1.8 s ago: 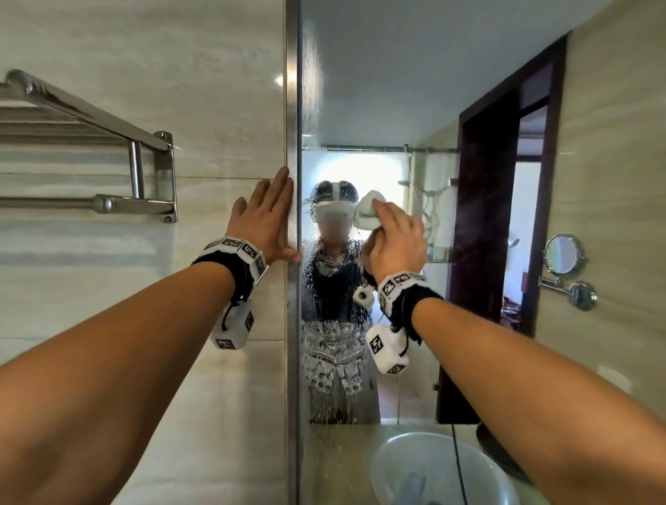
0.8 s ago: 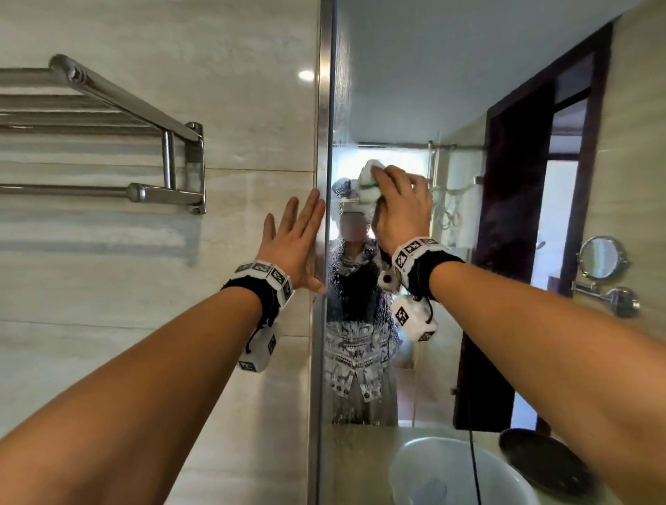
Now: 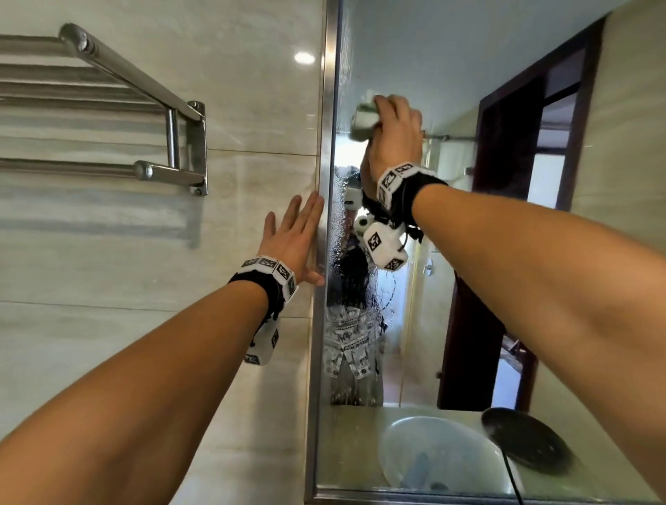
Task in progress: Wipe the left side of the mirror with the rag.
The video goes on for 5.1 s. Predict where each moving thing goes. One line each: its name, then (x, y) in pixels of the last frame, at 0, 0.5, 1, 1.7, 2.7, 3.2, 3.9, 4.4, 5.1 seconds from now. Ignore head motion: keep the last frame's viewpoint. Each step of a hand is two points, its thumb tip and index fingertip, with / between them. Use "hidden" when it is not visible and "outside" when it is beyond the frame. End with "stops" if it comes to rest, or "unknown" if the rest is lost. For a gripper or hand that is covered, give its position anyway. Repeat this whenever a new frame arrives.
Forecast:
pale green rag: (367, 117) (338, 201) (341, 290) (406, 246) (373, 249) (335, 299) (342, 364) (402, 289) (368, 385)
left hand: (324, 287)/(317, 199) (324, 286)/(317, 200) (321, 298)/(318, 225) (322, 322)/(314, 237) (322, 351)/(315, 267) (320, 351)/(315, 269) (315, 368)/(311, 300) (316, 386)/(315, 307) (318, 385)/(312, 322)
right hand: (383, 136)/(377, 99) (353, 219)/(340, 185) (356, 301)/(335, 279) (416, 263)/(412, 235) (384, 272)/(383, 239) (350, 319)/(336, 289) (360, 385)/(340, 355) (413, 306)/(413, 279) (377, 403)/(365, 378)

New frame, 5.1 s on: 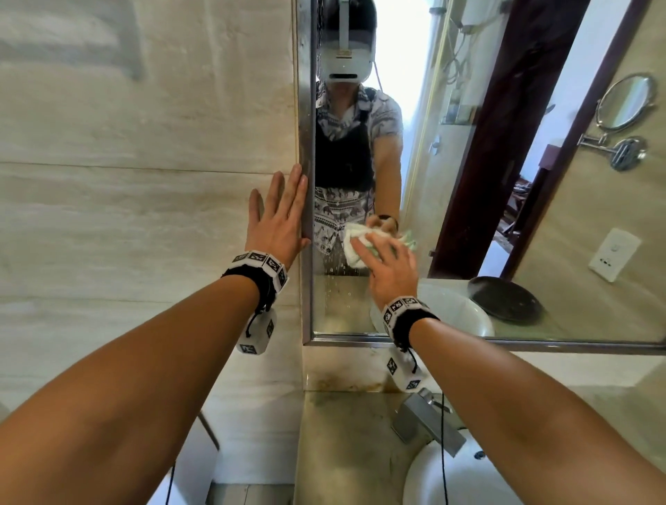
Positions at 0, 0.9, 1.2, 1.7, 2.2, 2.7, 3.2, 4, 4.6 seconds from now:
pale green rag: (361, 246) (331, 188) (322, 217) (322, 250) (328, 297) (382, 229) (352, 269) (332, 264) (319, 303)
left hand: (309, 246)/(299, 178) (307, 275)/(295, 201) (306, 275)/(295, 202) (307, 275)/(295, 204) (305, 275)/(296, 212) (310, 300)/(302, 236) (311, 300)/(302, 236) (304, 314)/(301, 257) (314, 307)/(299, 261)
right hand: (370, 262)/(359, 238) (341, 209)/(335, 175) (332, 235)/(325, 206) (332, 257)/(322, 238) (339, 301)/(323, 288) (393, 249)/(388, 218) (360, 285)/(355, 262) (338, 276)/(336, 255) (332, 316)/(322, 294)

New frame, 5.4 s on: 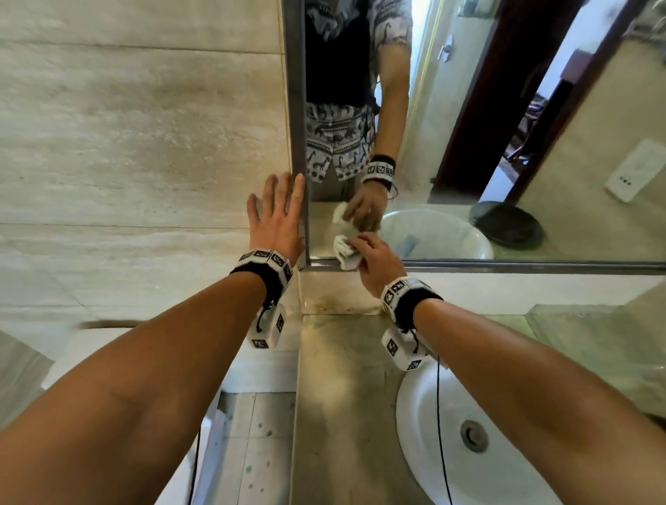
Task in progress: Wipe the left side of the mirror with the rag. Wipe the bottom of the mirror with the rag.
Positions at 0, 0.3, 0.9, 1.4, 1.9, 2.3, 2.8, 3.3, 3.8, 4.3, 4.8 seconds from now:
pale green rag: (347, 252) (408, 246) (507, 256) (553, 238) (552, 205) (531, 198) (573, 148) (520, 175) (428, 247) (480, 161) (413, 226)
left hand: (302, 240)/(297, 177) (362, 234)/(354, 198) (490, 207)/(486, 196) (558, 236)/(538, 216) (536, 212)/(520, 211) (526, 169)/(533, 191) (423, 199)/(410, 138) (390, 235)/(385, 160) (390, 233)/(384, 162) (371, 242)/(366, 176) (369, 239)/(364, 176)
right hand: (359, 261)/(348, 238) (409, 238)/(407, 224) (507, 251)/(492, 223) (557, 220)/(556, 197) (575, 179)/(576, 161) (532, 212)/(547, 190) (577, 169)/(590, 149) (519, 196)/(530, 181) (439, 272)/(425, 252) (486, 178)/(499, 146) (427, 231)/(410, 214)

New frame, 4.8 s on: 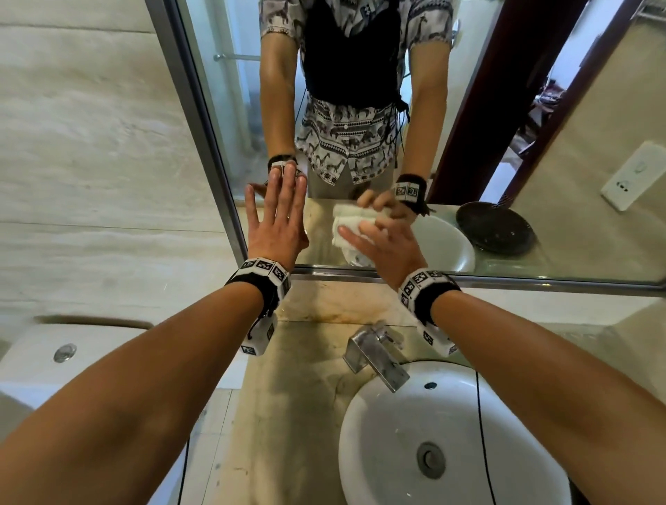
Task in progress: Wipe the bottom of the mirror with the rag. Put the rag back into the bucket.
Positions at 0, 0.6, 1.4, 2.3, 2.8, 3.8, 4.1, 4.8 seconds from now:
pale green rag: (354, 234) (365, 184) (314, 266) (248, 234) (270, 243) (617, 445) outside outside
left hand: (309, 246)/(294, 177) (295, 246)/(277, 181) (276, 245)/(276, 184) (238, 229)/(209, 173) (219, 245)/(215, 182) outside/(600, 407) outside outside
right hand: (372, 240)/(349, 221) (383, 210)/(374, 173) (333, 272)/(306, 256) (261, 235)/(240, 223) (283, 264)/(261, 257) (637, 408)/(618, 384) outside outside

